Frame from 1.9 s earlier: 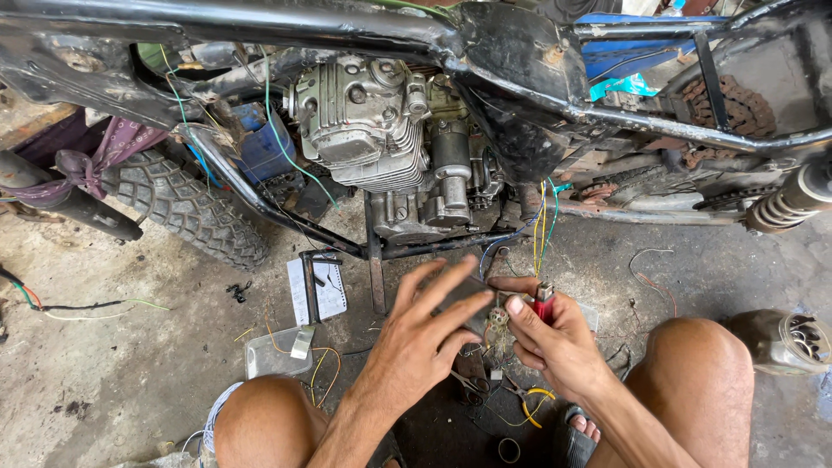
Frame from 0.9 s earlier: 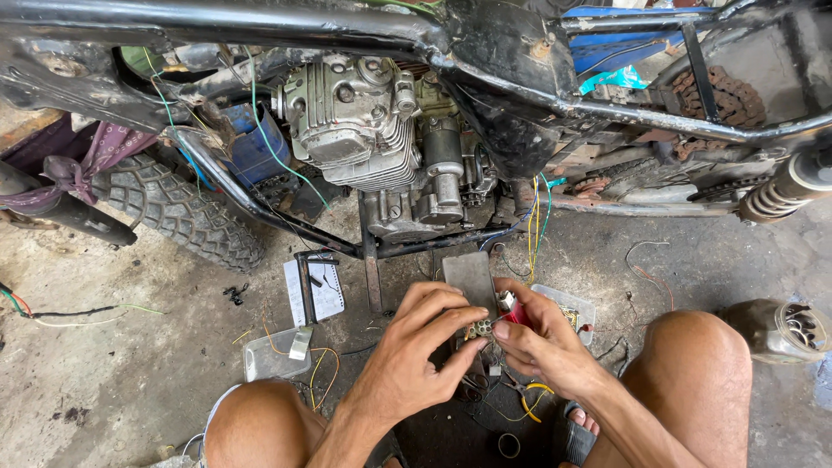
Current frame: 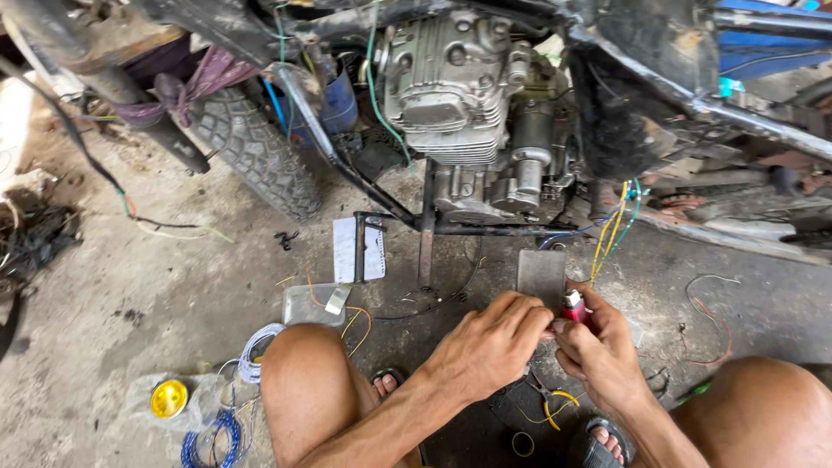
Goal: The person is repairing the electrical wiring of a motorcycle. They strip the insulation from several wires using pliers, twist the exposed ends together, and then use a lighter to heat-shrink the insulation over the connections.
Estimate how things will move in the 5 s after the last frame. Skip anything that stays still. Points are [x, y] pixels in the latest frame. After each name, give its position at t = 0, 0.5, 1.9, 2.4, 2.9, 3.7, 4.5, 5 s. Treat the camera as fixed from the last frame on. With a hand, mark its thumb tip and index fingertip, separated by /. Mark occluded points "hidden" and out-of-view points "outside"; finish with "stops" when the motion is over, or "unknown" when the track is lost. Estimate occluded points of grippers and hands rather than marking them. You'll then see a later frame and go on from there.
red lighter: [575, 309] [566, 310] [558, 320] [491, 338] [482, 327] [510, 363] [511, 368] [511, 370]
white plastic connector with short wires: hidden hidden [532, 320] [457, 283] [446, 297] [450, 295] [460, 293] [479, 287]
gray rectangular electrical module: [541, 276] [462, 323] [477, 365] [458, 352] [455, 350] [468, 357] stops
left hand: [547, 331]/[539, 327] [542, 340]/[529, 330] [531, 313]/[528, 301] [468, 286]/[461, 274] [459, 307]/[442, 294] [467, 308]/[450, 293] [471, 298]/[465, 287] [487, 301]/[476, 283]
right hand: [560, 331]/[557, 288] [552, 329]/[550, 292] [520, 332]/[541, 295] [475, 355]/[494, 353] [479, 345]/[479, 319] [511, 363]/[511, 358] [522, 343]/[524, 369] [495, 310]/[494, 269]

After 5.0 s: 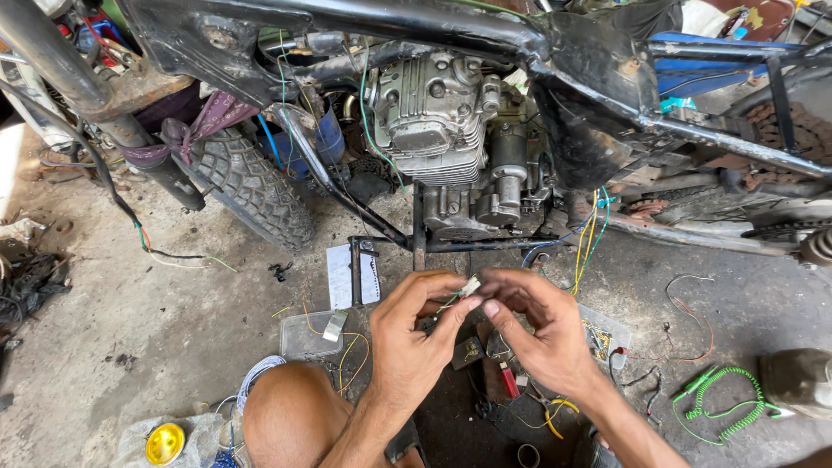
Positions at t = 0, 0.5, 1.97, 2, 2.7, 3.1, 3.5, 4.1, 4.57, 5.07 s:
white plastic connector with short wires: [469, 287] [493, 289] [518, 287] [519, 286] [517, 304] [515, 304] [508, 298] [527, 293] [655, 313] [682, 322]
green circuit tester with coiled cord: [694, 383] [694, 383] [694, 383] [694, 383] [694, 383] [694, 383] [694, 383] [694, 383] [714, 379] [702, 381]
left hand: [477, 299]/[466, 284] [504, 317]/[476, 281] [505, 289]/[499, 264] [503, 290]/[495, 259] [513, 299]/[521, 287] [512, 298]/[520, 289] [510, 303]/[506, 285] [541, 306]/[522, 291] [665, 328]/[645, 311] [694, 338]/[680, 320]
right hand: [486, 311]/[481, 274] [503, 294]/[492, 279] [531, 301]/[528, 284] [531, 299]/[529, 283] [518, 322]/[527, 298] [516, 322]/[525, 298] [513, 314]/[517, 292] [634, 278]/[629, 302] [694, 380]/[699, 392] [680, 389]/[708, 389]

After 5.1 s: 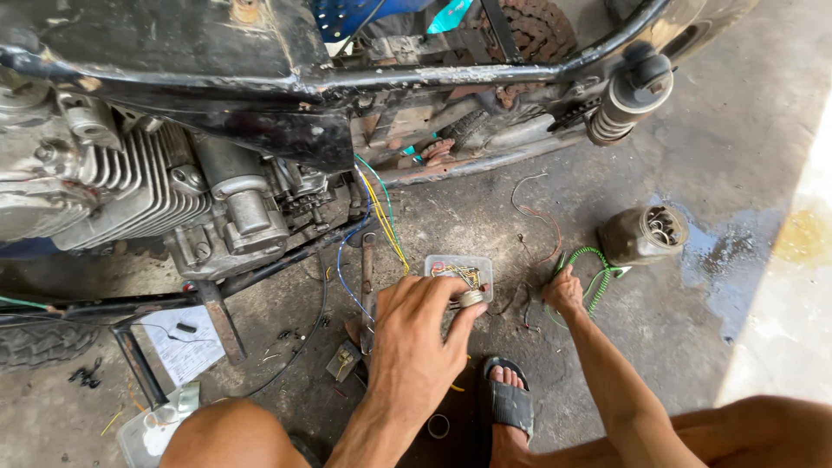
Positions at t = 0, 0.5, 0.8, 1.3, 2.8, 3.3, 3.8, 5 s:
white plastic connector with short wires: [469, 298] [406, 340] [341, 399] outside [237, 451] [237, 457] [238, 456] [239, 463]
green circuit tester with coiled cord: [560, 268] [563, 248] [545, 238] [560, 291] outside outside outside outside
left hand: [485, 310]/[466, 297] [413, 346]/[406, 328] [342, 399]/[347, 377] outside/[242, 454] [243, 443]/[230, 442] [248, 444]/[230, 448] [244, 443]/[226, 449] [255, 458]/[235, 447]
right hand: [547, 283]/[567, 271] [551, 282]/[558, 257] [557, 289]/[548, 264] [599, 297]/[519, 298] outside outside outside outside

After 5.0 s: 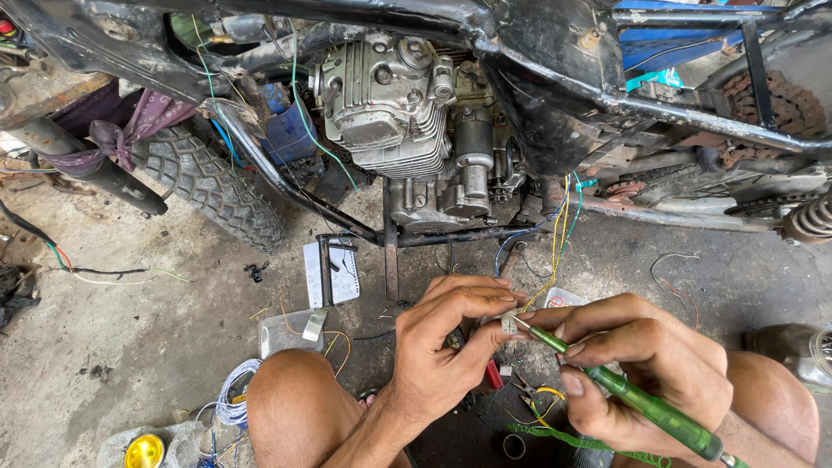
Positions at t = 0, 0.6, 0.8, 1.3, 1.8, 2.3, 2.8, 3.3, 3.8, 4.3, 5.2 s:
white plastic connector with short wires: [510, 322] [510, 325] [511, 326] [511, 318] [507, 317] [510, 318] [509, 316] [508, 315] [505, 312] [501, 315] [487, 300]
green circuit tester with coiled cord: [629, 394] [630, 392] [634, 395] [634, 396] [625, 394] [627, 398] [622, 400] [612, 402] [610, 395] [624, 366] [623, 363]
left hand: [521, 324]/[512, 310] [518, 322]/[514, 311] [516, 320]/[515, 312] [502, 316]/[520, 301] [490, 313]/[528, 293] [493, 314]/[531, 291] [489, 312]/[529, 288] [483, 306]/[525, 287] [473, 309]/[519, 292] [473, 310]/[513, 298] [476, 284]/[504, 280]
right hand: [566, 372]/[579, 360] [570, 375]/[581, 364] [574, 378]/[583, 371] [576, 380]/[584, 370] [565, 365]/[578, 360] [565, 359]/[589, 373] [562, 365]/[583, 372] [551, 380]/[568, 375] [547, 369]/[560, 366] [553, 335]/[560, 347] [544, 328]/[565, 338]

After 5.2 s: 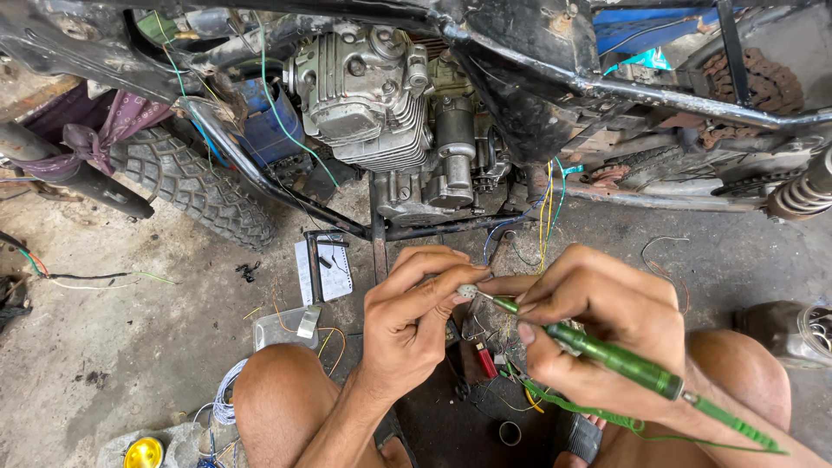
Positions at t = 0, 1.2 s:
green circuit tester with coiled cord: [598, 351] [572, 379]
right hand: [521, 319]/[542, 329] [515, 321]/[520, 338]

